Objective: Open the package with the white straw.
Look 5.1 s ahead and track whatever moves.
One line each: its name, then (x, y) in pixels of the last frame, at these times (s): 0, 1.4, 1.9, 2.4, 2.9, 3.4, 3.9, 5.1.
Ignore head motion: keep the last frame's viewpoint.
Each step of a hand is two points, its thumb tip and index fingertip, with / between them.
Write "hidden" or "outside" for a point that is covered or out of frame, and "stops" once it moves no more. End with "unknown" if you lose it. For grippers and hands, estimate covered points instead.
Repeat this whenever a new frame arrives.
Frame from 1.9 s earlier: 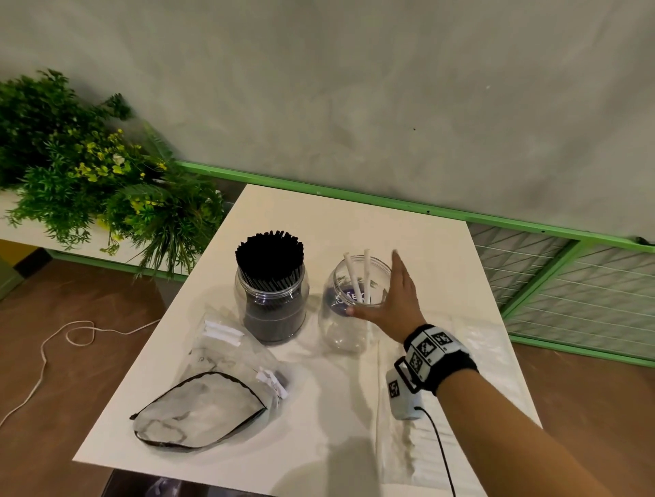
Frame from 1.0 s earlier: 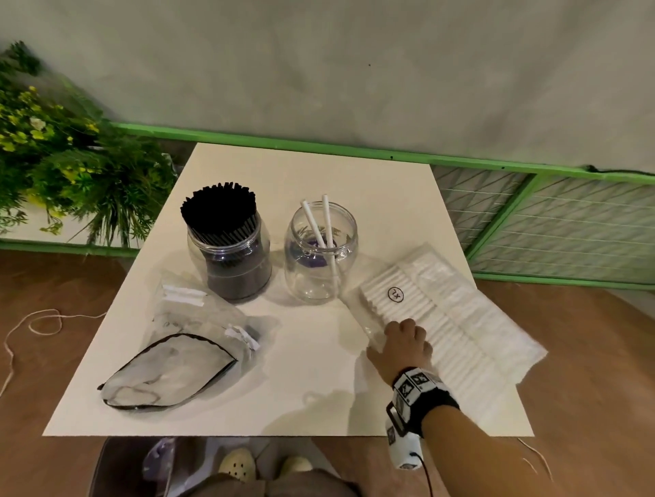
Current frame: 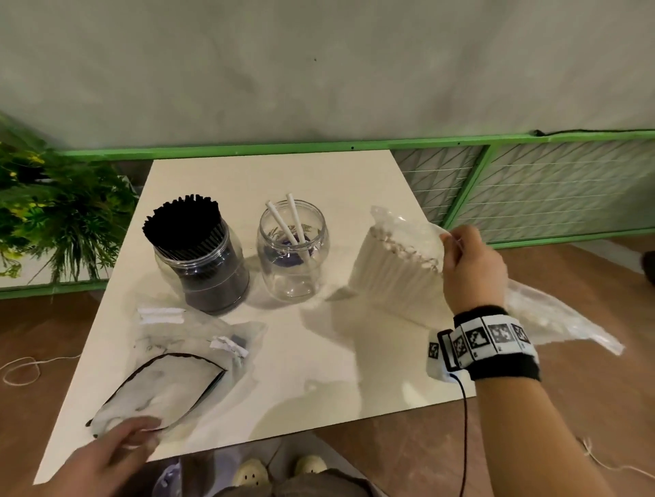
clear plastic straw bag: hidden (339, 259) (343, 259) (319, 259) (337, 262) (350, 249) (351, 205) (323, 242)
bundle of white straws: hidden (341, 274) (285, 283) (318, 274) (343, 277) (355, 256) (357, 213) (325, 242)

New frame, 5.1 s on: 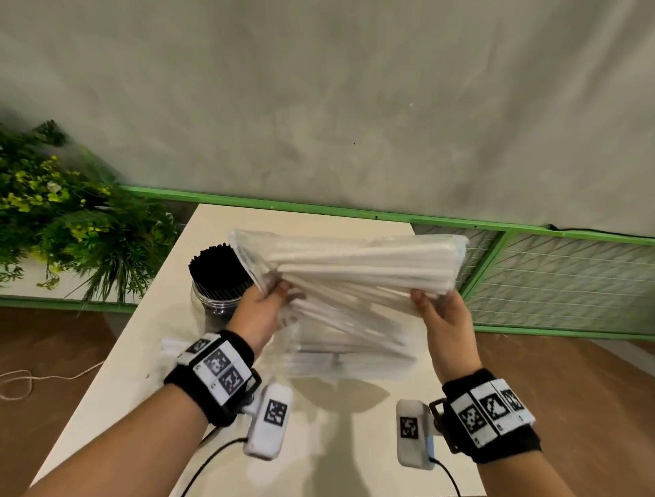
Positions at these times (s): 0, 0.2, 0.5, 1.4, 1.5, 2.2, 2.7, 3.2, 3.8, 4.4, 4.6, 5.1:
clear plastic straw bag: (348, 302) (348, 311) (345, 316) (351, 324) (350, 324) (347, 322) (349, 317) (345, 325) (325, 352) (347, 332) (344, 327) (341, 330)
bundle of white straws: (350, 302) (348, 312) (345, 321) (340, 349) (339, 362) (336, 363) (340, 359) (335, 368) (320, 394) (333, 369) (324, 348) (317, 336)
left hand: (287, 285)/(293, 282) (295, 289)/(288, 279) (304, 287)/(295, 273) (291, 281)/(300, 281) (284, 297)/(291, 288) (277, 269)/(286, 274) (277, 267)/(280, 273) (275, 274)/(275, 282) (330, 298)/(324, 308) (305, 345)/(306, 340) (301, 338)/(298, 333) (281, 295)/(254, 282)
right hand: (417, 293)/(419, 281) (412, 296)/(415, 287) (421, 293)/(415, 282) (463, 267)/(441, 266) (463, 265)/(440, 265) (454, 268)/(446, 269) (456, 264)/(449, 264) (458, 274)/(452, 272) (321, 361)/(333, 321) (358, 326)/(349, 329) (364, 317)/(358, 318) (364, 324)/(361, 324)

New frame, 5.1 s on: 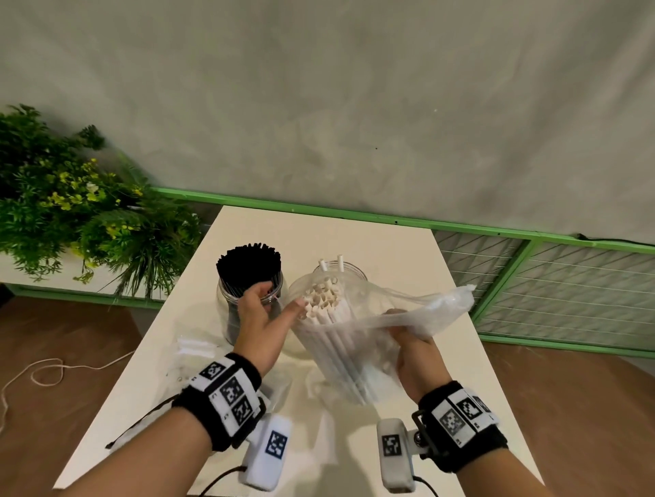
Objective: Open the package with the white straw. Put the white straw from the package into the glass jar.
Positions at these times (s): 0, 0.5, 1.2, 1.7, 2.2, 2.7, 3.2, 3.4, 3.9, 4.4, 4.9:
clear plastic straw bag: (363, 333) (361, 327) (385, 353) (378, 369) (354, 375) (343, 383) (343, 378) (339, 378) (336, 369) (337, 374) (345, 373)
bundle of white straws: (340, 338) (334, 346) (359, 358) (356, 365) (348, 353) (341, 351) (351, 346) (342, 348) (344, 338) (336, 341) (340, 337)
left hand: (306, 296)/(279, 283) (350, 307)/(324, 259) (376, 336)/(367, 297) (371, 346)/(360, 302) (359, 306)/(356, 309) (333, 320)/(335, 315) (310, 320)/(323, 311) (321, 314)/(330, 323) (307, 336)/(314, 323) (292, 336)/(295, 324) (300, 336)/(311, 323)
right hand: (386, 328)/(383, 329) (371, 324)/(370, 323) (469, 362)/(521, 314) (399, 345)/(393, 312) (359, 389)/(381, 318) (352, 391)/(366, 338) (344, 399)/(367, 322) (341, 398)/(364, 322) (341, 387)/(362, 327) (355, 388)/(372, 348) (368, 358)/(363, 355)

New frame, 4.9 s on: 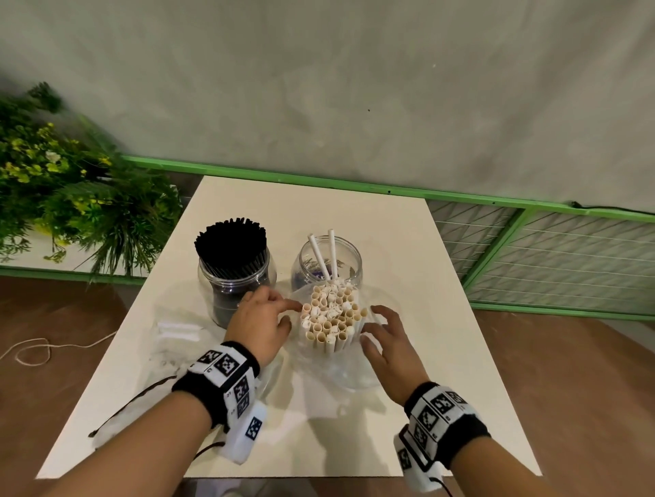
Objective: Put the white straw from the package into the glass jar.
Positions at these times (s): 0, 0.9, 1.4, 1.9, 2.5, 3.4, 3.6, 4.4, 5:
clear plastic straw bag: (338, 355) (333, 369) (334, 376) (337, 374) (338, 387) (332, 397) stops
bundle of white straws: (332, 318) (335, 320) (334, 337) (336, 333) (339, 349) (339, 358) stops
left hand: (289, 317)/(301, 303) (280, 344)/(285, 303) (339, 366)/(371, 290) (350, 344)/(349, 330) (353, 342)/(354, 325) (350, 352)/(349, 336) (349, 352)/(349, 335) (350, 350)/(349, 332) (344, 352)/(346, 317)
right hand: (361, 338)/(356, 334) (352, 343)/(360, 347) (344, 343)/(351, 333) (368, 384)/(363, 368) (374, 405)/(380, 409) (363, 437)/(361, 371) (360, 409)/(367, 340) (342, 382)/(364, 335) (364, 377)/(357, 352)

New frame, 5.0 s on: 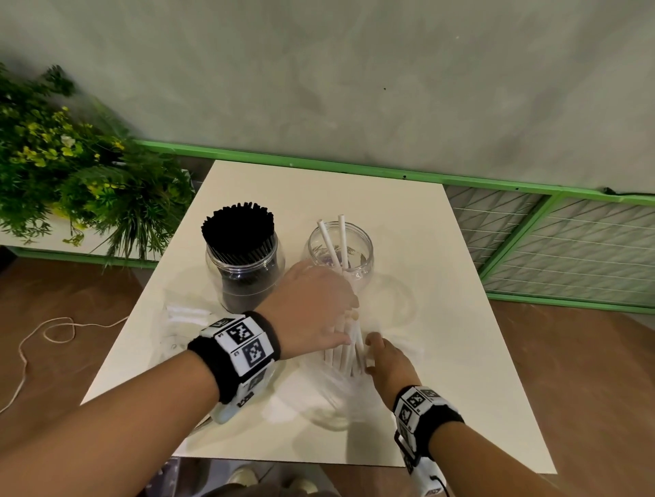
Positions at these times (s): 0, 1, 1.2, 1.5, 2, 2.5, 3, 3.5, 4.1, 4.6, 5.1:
clear plastic straw bag: (336, 387) (338, 393) (334, 385) (329, 397) (168, 375) (191, 378) (174, 377) (181, 376) (163, 380) (170, 383) (197, 381)
bundle of white straws: (346, 343) (341, 313) (346, 310) (337, 306) (145, 259) (194, 303) (195, 306) (202, 306) (183, 305) (192, 320) (186, 329)
left hand: (351, 342)/(355, 306) (339, 340)/(325, 301) (344, 343)/(324, 309) (335, 346)/(318, 300) (126, 313)/(134, 263) (190, 352)/(183, 305) (183, 322)/(178, 225) (204, 309)/(191, 243) (197, 325)/(200, 270) (191, 318)/(205, 293) (202, 321)/(215, 298)
right hand: (373, 367)/(367, 341) (342, 386)/(365, 338) (332, 391)/(359, 333) (332, 385)/(346, 330) (173, 358)/(195, 282) (198, 369)/(224, 326) (206, 361)/(233, 317) (202, 365)/(232, 317) (165, 341)/(180, 280) (176, 354)/(211, 291) (231, 378)/(247, 320)

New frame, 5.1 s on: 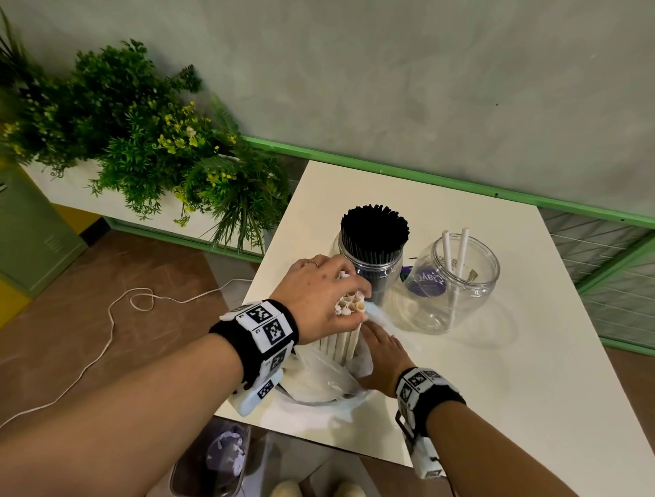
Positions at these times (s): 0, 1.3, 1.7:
left hand: (366, 315)/(366, 294) (356, 296)/(357, 285) (359, 295)/(356, 285)
right hand: (345, 372)/(358, 318) (366, 293)/(386, 260) (387, 274)/(419, 237)

